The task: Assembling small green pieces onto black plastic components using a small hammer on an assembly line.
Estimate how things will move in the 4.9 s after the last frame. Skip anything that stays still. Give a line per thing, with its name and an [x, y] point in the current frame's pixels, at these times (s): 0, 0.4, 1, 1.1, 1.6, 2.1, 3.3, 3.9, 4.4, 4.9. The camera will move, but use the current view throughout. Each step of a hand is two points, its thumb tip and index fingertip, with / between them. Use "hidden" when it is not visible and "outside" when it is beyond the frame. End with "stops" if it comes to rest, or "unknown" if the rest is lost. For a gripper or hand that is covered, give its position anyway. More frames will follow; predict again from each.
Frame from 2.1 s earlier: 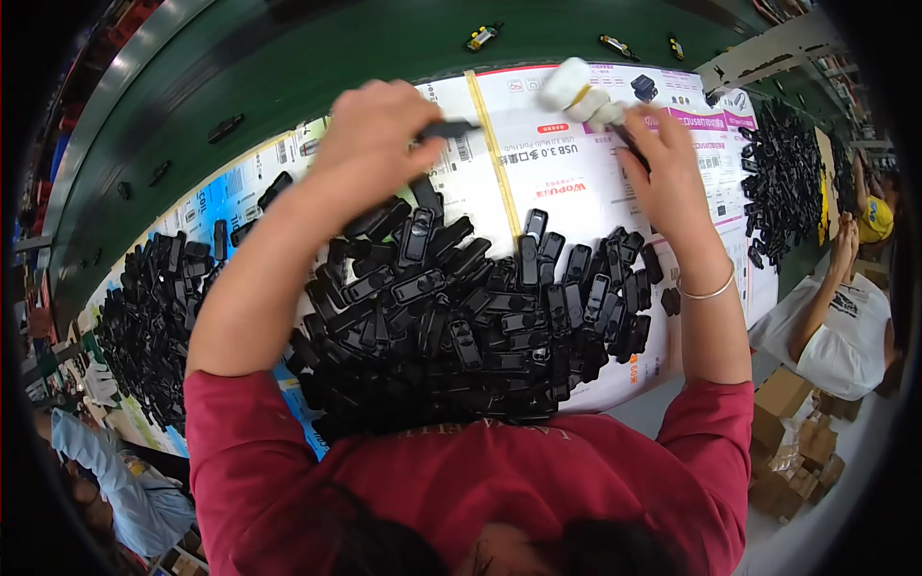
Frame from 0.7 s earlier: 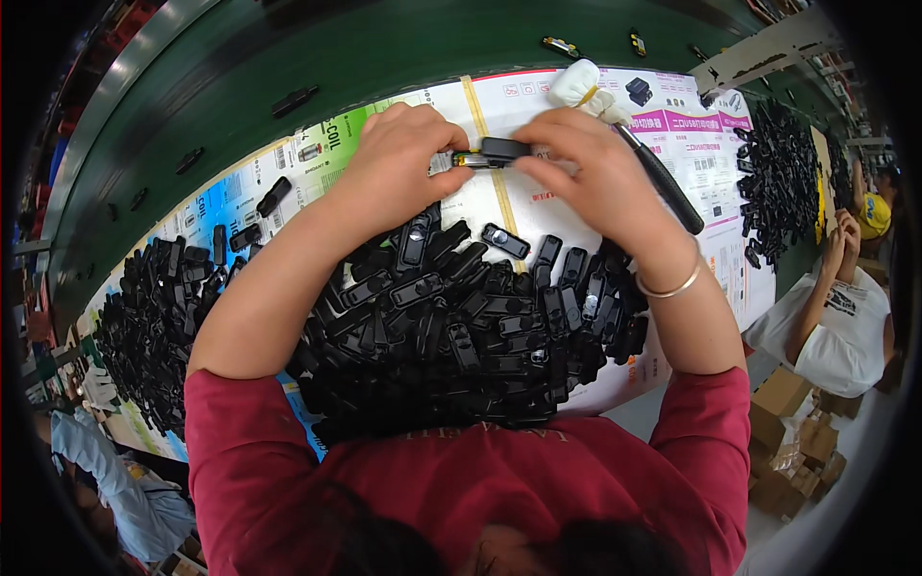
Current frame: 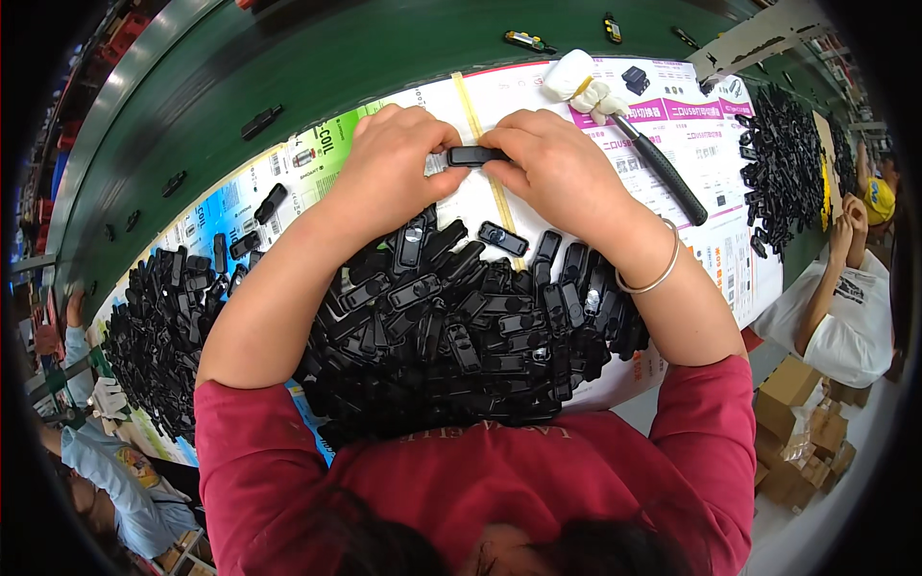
hammer with cloth-wrapped head: [605, 105] [607, 105] [526, 138] [564, 115] [599, 106] [599, 106] [599, 106] [585, 126] [540, 134] [580, 108]
black housing with circuit board: [464, 158] [476, 159] [429, 146] [439, 145] [311, 86] [155, 185] stops
black plastic cover: [474, 154] [480, 155] [435, 144] [445, 143] [312, 84] [155, 185] stops
black housing with circuit board: [529, 42] [529, 42] [529, 42] [529, 42] [529, 42] [409, 56] [437, 152] [447, 148] [439, 150] [277, 106]
black plastic cover: [503, 238] [503, 238] [503, 238] [503, 238] [503, 238] [485, 220] [454, 149] [453, 145] [446, 147] [279, 105]
left hand: [454, 173]/[448, 146] [464, 167]/[465, 148] [436, 162]/[432, 136] [438, 162]/[432, 137] [309, 97]/[300, 72] [412, 67]/[412, 44] [435, 168]/[430, 139] [449, 162]/[445, 136] [449, 162]/[443, 136] [293, 96]/[279, 83]
right hand: [491, 169]/[493, 151] [628, 129]/[641, 102] [598, 167]/[558, 139] [607, 161]/[583, 120] [595, 196]/[558, 169] [490, 224]/[484, 198] [475, 161]/[471, 136] [619, 163]/[622, 137] [590, 168]/[564, 127] [558, 161]/[520, 136]

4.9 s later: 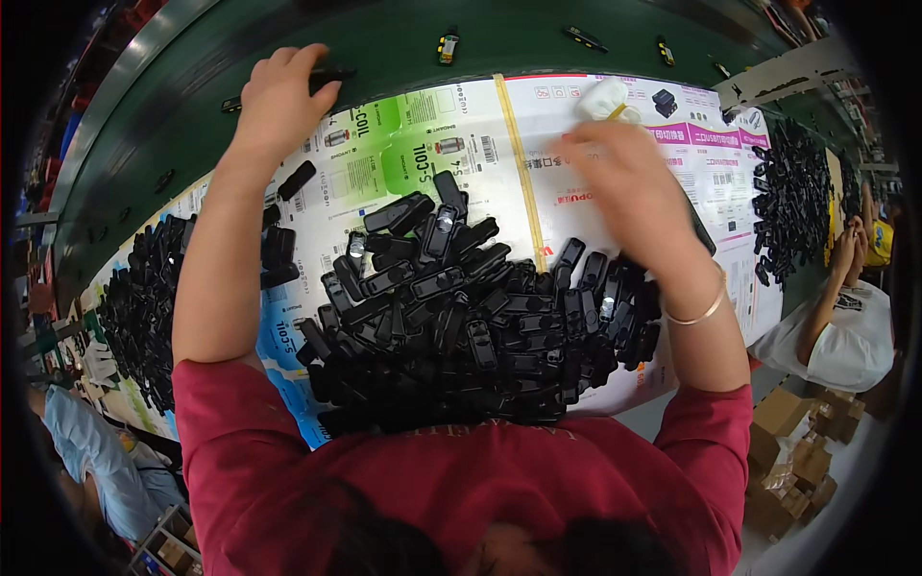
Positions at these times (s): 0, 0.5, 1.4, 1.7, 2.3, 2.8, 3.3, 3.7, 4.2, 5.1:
hammer with cloth-wrapped head: [624, 120] [624, 120] [624, 120] [624, 120] [632, 137] [606, 116] [611, 103] stops
black housing with circuit board: [329, 76] [212, 116] stops
black plastic cover: [329, 76] [212, 116] stops
black housing with circuit board: [448, 46] [434, 47] [472, 131] [476, 132] [491, 131] [494, 130] [341, 61] [287, 83] [174, 154] [174, 154]
black plastic cover: [448, 190] [459, 197] [488, 128] [487, 129] [494, 130] [495, 129] [341, 61] [287, 83] [174, 154] [174, 154]
black housing with circuit board: [585, 39] [585, 39] [585, 39] [585, 39] [585, 39] [585, 39] [585, 39] [426, 43] [454, 127] [446, 131]
black plastic cover: hidden hidden [503, 198] [503, 198] [503, 198] [503, 198] [503, 198] [510, 164] [535, 135] [454, 129]
left hand: [335, 73]/[322, 58] [439, 61]/[414, 51] [472, 142]/[474, 116] [473, 144]/[472, 117] [483, 144]/[481, 122] [478, 147]/[477, 125] [340, 73]/[332, 56] [417, 52]/[426, 30] [451, 141]/[450, 114] [446, 148]/[441, 123]
right hand: [591, 173]/[559, 144] [482, 220]/[463, 208] [512, 141]/[503, 117] [512, 139]/[499, 119] [646, 171]/[647, 150] [625, 161]/[614, 116] [559, 209]/[523, 195] [540, 186]/[527, 165] [549, 166]/[557, 135] [480, 139]/[473, 120]

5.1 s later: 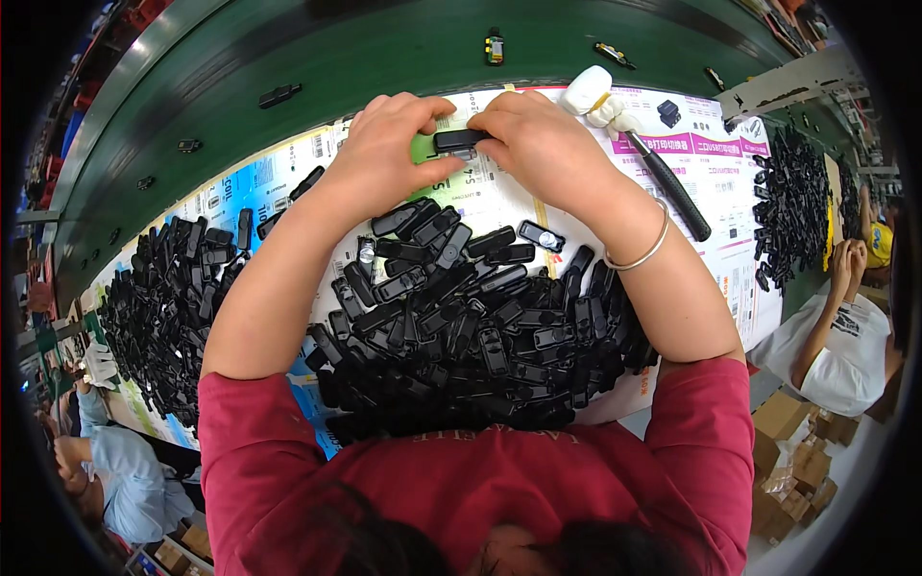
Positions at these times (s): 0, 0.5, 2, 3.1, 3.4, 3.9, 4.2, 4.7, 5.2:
hammer with cloth-wrapped head: [614, 115] [601, 121] [605, 135] [605, 134] [598, 130] [578, 141] [615, 131] stops
black housing with circuit board: [455, 143] [461, 143] [219, 141] stops
black plastic cover: [461, 140] [464, 140] [219, 141] stops
black housing with circuit board: [494, 48] [494, 48] [410, 75] [471, 168] [473, 166] [459, 164] [322, 84] [293, 96] [257, 113]
black plastic cover: [540, 235] [540, 235] [548, 193] [476, 165] [476, 164] [461, 161] [322, 84] [294, 95] [257, 113]
black housing with circuit board: [614, 55] [614, 55] [614, 55] [614, 55] [614, 55] [614, 55] [614, 55] [408, 64] [476, 164]
black plastic cover: [490, 240] [490, 240] [490, 240] [490, 240] [490, 240] [490, 240] [490, 240] [524, 197] [483, 161]
left hand: [451, 158]/[445, 133] [457, 153]/[454, 129] [410, 86]/[393, 71] [469, 179]/[464, 152] [467, 180]/[462, 154] [454, 174]/[454, 149] [317, 94]/[313, 66] [395, 77]/[398, 57] [468, 181]/[471, 149]
right hand: [484, 148]/[477, 129] [628, 166]/[628, 136] [572, 205]/[564, 177] [607, 167]/[613, 133] [633, 174]/[617, 136] [622, 184]/[601, 146] [568, 221]/[535, 209] [550, 217]/[539, 187] [497, 175]/[492, 147]

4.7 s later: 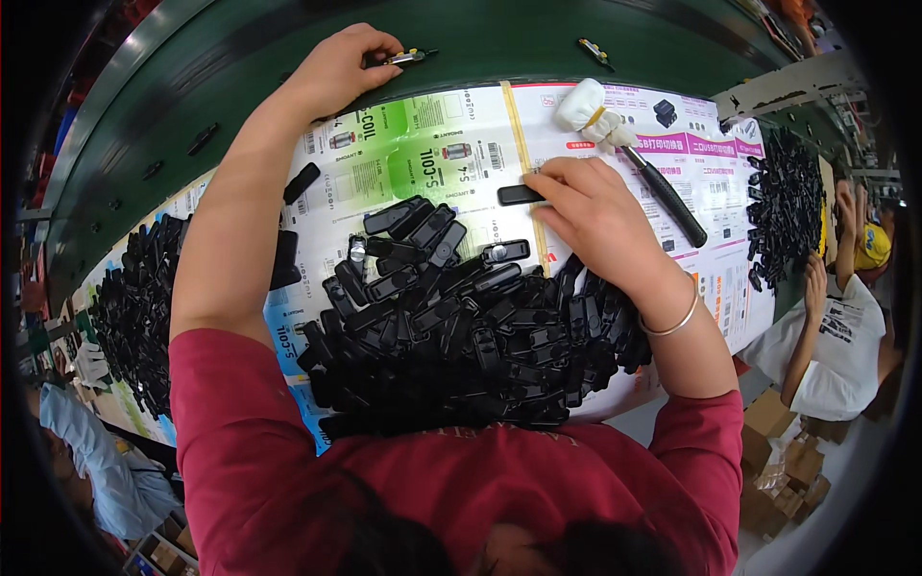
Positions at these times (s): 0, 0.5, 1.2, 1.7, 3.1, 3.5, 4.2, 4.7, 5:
hammer with cloth-wrapped head: [612, 130] [612, 130] [612, 130] [612, 131] [635, 160] stops
black housing with circuit board: [254, 105] [177, 156] stops
black plastic cover: [254, 105] [177, 156] stops
black housing with circuit board: [406, 58] [473, 162] [485, 163] [492, 164] [318, 75] stops
black plastic cover: [520, 194] [479, 157] [487, 161] [489, 161] [318, 75] stops
black housing with circuit board: [595, 53] [595, 53] [595, 53] [595, 53] [595, 53] [453, 61] [487, 167] [494, 169] [502, 171]
black plastic cover: [506, 252] [506, 252] [506, 252] [506, 252] [516, 242] [552, 198] [492, 165] [498, 167] [501, 169]
left hand: [391, 71]/[395, 51] [463, 177]/[467, 145] [460, 175]/[460, 151] [473, 174]/[471, 149] [433, 73]/[453, 36] [438, 72]/[439, 47] [474, 178]/[477, 151] [480, 181]/[480, 153] [481, 182]/[484, 156]
right hand: [545, 215]/[535, 185] [493, 172]/[489, 144] [498, 174]/[499, 153] [638, 166]/[649, 138] [535, 243]/[503, 229] [583, 210]/[572, 192] [504, 186]/[498, 156] [519, 188]/[511, 155] [650, 193]/[650, 163]

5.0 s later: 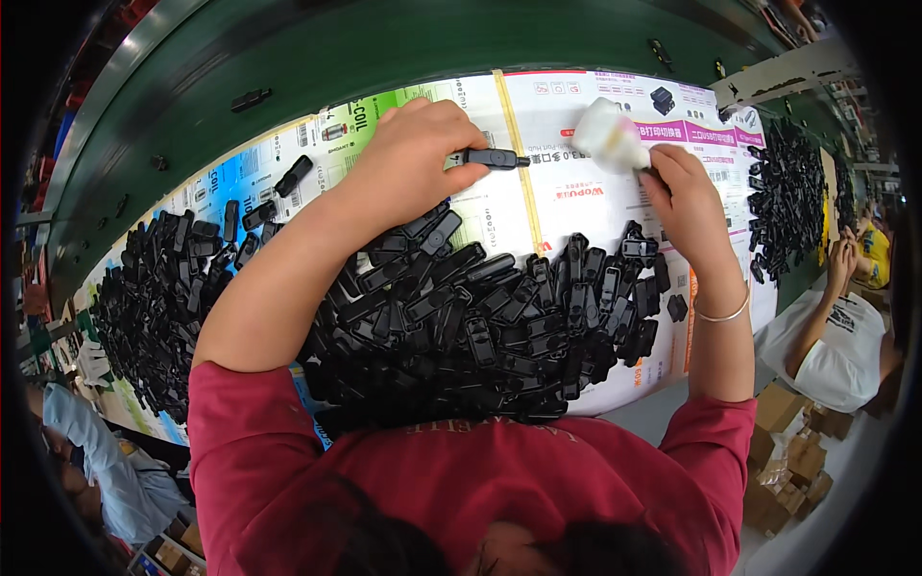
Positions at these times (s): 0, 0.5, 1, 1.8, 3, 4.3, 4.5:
hammer with cloth-wrapped head: [627, 150] [621, 144] [630, 115] [629, 121] [536, 111] [636, 129] [636, 129]
black housing with circuit board: [493, 158] [491, 158] [226, 123] stops
black plastic cover: [493, 157] [491, 157] [226, 123] stops
black plastic device: hidden hidden hidden [512, 181] [458, 117] [305, 63] [305, 63]
black housing with circuit board: [660, 55] [660, 55] [660, 55] [660, 55] [660, 55] [506, 38] [502, 29]
black plastic cover: hidden hidden hidden hidden [469, 205] [519, 179] [523, 181]
left hand: [474, 171]/[476, 145] [474, 171]/[476, 147] [449, 174]/[449, 146] [500, 185]/[509, 167] [442, 129]/[439, 106] [486, 49]/[510, 28] [487, 33]/[490, 18]
right hand: [647, 179]/[646, 149] [623, 178]/[601, 143] [642, 151]/[640, 119] [639, 157]/[640, 118] [584, 143]/[569, 108] [538, 189]/[526, 165] [542, 194]/[528, 165]

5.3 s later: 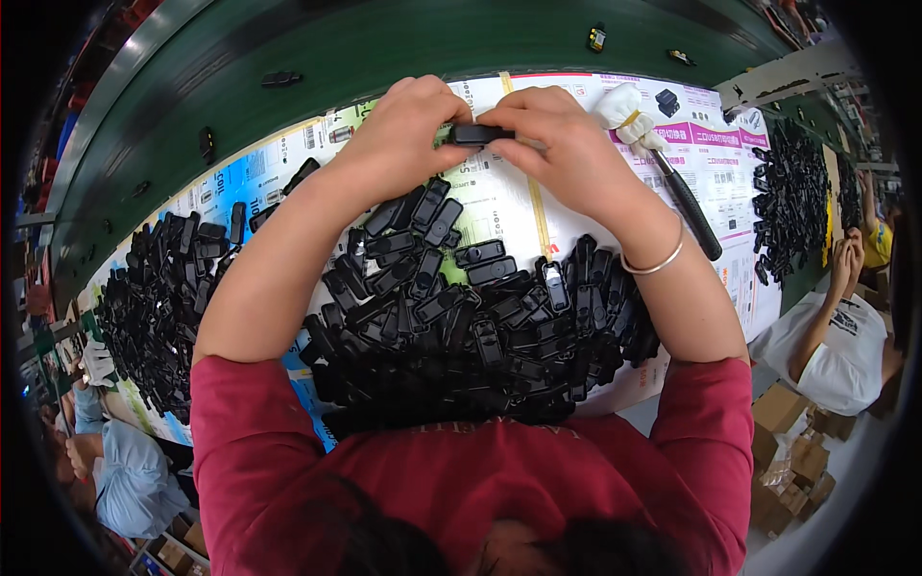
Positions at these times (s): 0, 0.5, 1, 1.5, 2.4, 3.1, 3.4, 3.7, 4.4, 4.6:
hammer with cloth-wrapped head: [643, 134] [643, 134] [645, 138] [558, 145] [630, 138] stops
black housing with circuit board: [473, 137] [472, 136] [485, 138] [472, 138] hidden [324, 67] stops
black plastic cover: [480, 134] [478, 135] [485, 136] [475, 136] hidden [324, 67] stops
black housing with circuit board: [596, 37] [596, 37] [596, 37] [596, 37] [596, 37] [496, 113] [464, 145] [466, 146] [478, 149] [487, 147]
black plastic cover: [478, 253] [478, 253] [478, 253] [478, 253] [465, 259] [541, 181] [493, 152] [481, 143] stops
left hand: [462, 153]/[458, 123] [463, 154]/[458, 125] [470, 148]/[469, 123] [470, 149]/[469, 123] [453, 52]/[445, 26] [472, 126]/[471, 101] [459, 155]/[456, 131] [462, 157]/[459, 132] [467, 159]/[466, 130] [470, 160]/[469, 135]
right hand: [497, 149]/[489, 120] [495, 149]/[487, 128] [665, 153]/[676, 123] [625, 183]/[593, 147] [493, 267]/[463, 248] [580, 192]/[571, 163] [515, 171]/[511, 141] [498, 160]/[494, 135] [503, 160]/[500, 138] [525, 155]/[523, 121]

